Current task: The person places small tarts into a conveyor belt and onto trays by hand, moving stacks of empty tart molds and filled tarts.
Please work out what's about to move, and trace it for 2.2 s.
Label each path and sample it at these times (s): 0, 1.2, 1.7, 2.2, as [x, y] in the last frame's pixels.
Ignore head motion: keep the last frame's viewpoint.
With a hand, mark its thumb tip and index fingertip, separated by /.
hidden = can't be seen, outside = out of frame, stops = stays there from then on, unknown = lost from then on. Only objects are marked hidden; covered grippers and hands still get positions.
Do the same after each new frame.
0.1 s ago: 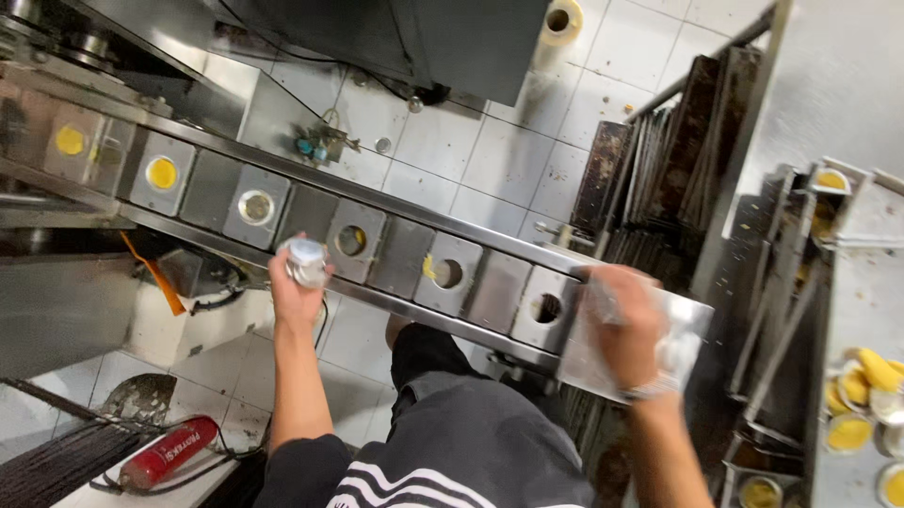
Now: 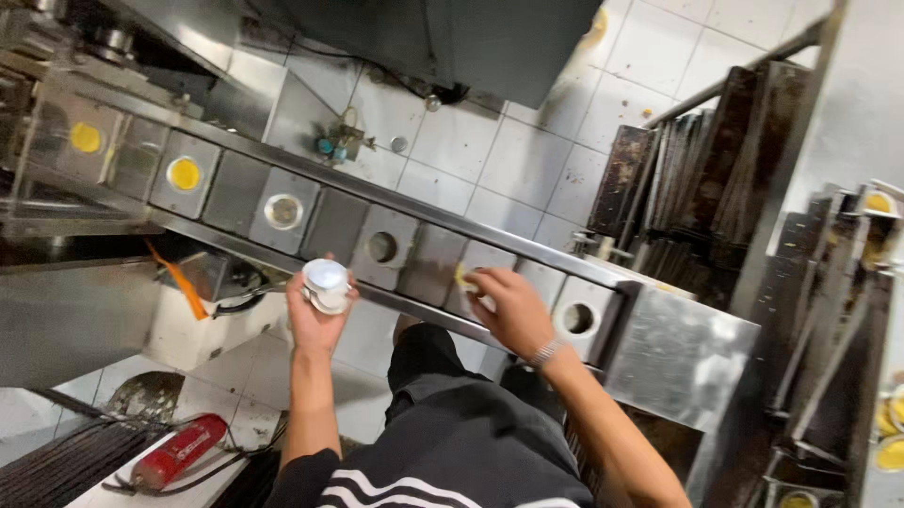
stack of empty metal tart molds: [326, 284] [445, 287] [457, 307] [479, 313]
left hand: [302, 277]/[329, 261] [434, 267]/[465, 277] [447, 284]/[475, 294] [475, 288]/[497, 299]
right hand: [478, 300]/[472, 285] outside outside outside

